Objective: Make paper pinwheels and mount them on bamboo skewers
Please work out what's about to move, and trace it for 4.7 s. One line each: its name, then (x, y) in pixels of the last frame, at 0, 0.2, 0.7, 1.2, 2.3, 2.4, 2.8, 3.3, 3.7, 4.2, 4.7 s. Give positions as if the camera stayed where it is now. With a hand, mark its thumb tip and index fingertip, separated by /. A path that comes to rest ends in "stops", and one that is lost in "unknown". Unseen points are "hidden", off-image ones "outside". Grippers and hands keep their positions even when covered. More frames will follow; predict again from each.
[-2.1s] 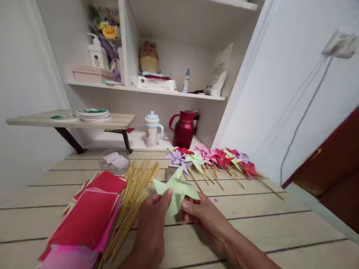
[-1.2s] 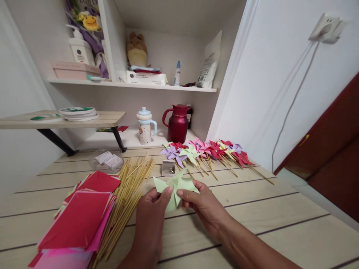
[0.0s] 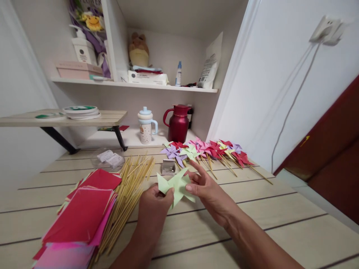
light green paper pinwheel: (176, 187) (178, 190) (180, 188) (180, 188) (183, 192) (181, 189) (177, 187) (177, 187) (174, 186) (175, 187) (176, 188)
left hand: (175, 188)/(174, 187) (178, 191)/(178, 188) (179, 187)/(177, 181) (186, 192)/(183, 190) (186, 193)/(184, 191) (184, 191)/(183, 190) (180, 189)/(180, 188) (178, 188)/(179, 190) (176, 187)/(176, 186) (179, 189)/(178, 189) (184, 192)/(182, 191)
right hand: (186, 186)/(189, 161) (182, 194)/(181, 186) (182, 189)/(184, 188) (181, 189)/(182, 188) (187, 177)/(187, 178) (196, 167)/(190, 167) (186, 180)/(189, 180) (183, 185)/(184, 181) (188, 175)/(185, 178) (183, 189)/(185, 181) (178, 192)/(181, 188)

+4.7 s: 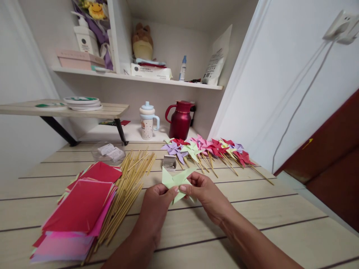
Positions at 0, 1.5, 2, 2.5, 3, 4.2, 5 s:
left hand: (185, 187)/(182, 187) (177, 182)/(176, 184) (180, 185)/(179, 183) (177, 182)/(177, 184) (184, 186)/(182, 187) (185, 188)/(183, 189) (182, 186)/(182, 190)
right hand: (180, 187)/(182, 184) (184, 184)/(185, 181) (181, 185)/(182, 185) (188, 174)/(184, 176) (182, 185)/(187, 183) (181, 182)/(190, 187) (180, 183)/(192, 188)

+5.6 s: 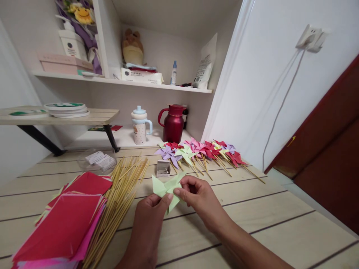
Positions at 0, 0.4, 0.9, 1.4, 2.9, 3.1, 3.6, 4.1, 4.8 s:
light green paper pinwheel: (169, 189) (170, 189) (173, 188) (179, 184) (162, 186) (157, 184) (158, 185) (166, 188) (163, 184)
left hand: (175, 193)/(174, 201) (176, 194)/(175, 202) (179, 191)/(181, 188) unknown
right hand: (175, 190)/(183, 193) (175, 190)/(187, 196) (178, 188)/(190, 194) (184, 181)/(196, 188) (195, 167)/(190, 164) (200, 163)/(196, 161) (200, 163)/(194, 166) (186, 176)/(181, 174) (212, 180)/(209, 182)

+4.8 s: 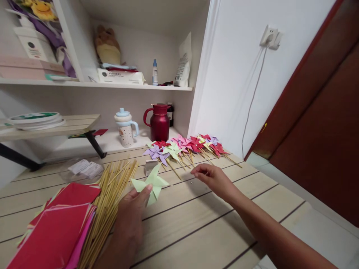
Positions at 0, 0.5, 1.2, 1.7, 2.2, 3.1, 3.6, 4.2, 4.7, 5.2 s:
right hand: (195, 174)/(193, 175) (193, 180)/(192, 181) (190, 179)/(190, 180) (190, 179)/(191, 177) (190, 178)/(190, 180) (188, 179)/(187, 178) (182, 196)/(182, 198) (182, 201)/(182, 195) (180, 190)/(183, 192) (173, 179)/(172, 174)

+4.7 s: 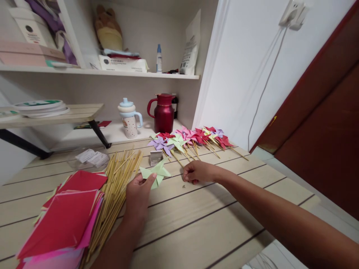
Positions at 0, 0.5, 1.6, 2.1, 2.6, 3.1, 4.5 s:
light green paper pinwheel: (155, 173) (155, 173) (161, 177) (162, 177) (164, 173) (163, 175) (154, 173)
left hand: (158, 173)/(155, 172) (157, 173)/(155, 172) (165, 176)/(162, 174) (165, 176)/(162, 173) (168, 177)/(160, 166) (166, 177)/(163, 170) (157, 173)/(154, 171)
right hand: (185, 180)/(187, 182) (178, 169)/(177, 165) (166, 179)/(171, 178) (166, 176)/(173, 178) (168, 173)/(177, 176) (170, 176)/(175, 178) unknown

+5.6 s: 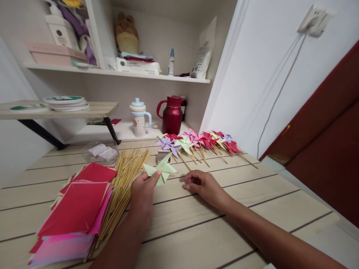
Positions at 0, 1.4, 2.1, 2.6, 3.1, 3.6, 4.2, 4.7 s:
small metal thumbtack: (183, 187) (190, 194) (191, 194) (190, 195) (189, 195) (188, 196) (188, 196) hidden
right hand: (187, 186)/(185, 186) (184, 194)/(186, 188) (195, 195)/(192, 191) (193, 197)/(190, 194) (193, 198)/(191, 196) (193, 198)/(191, 198) (193, 199)/(192, 200) (170, 175)/(170, 176)

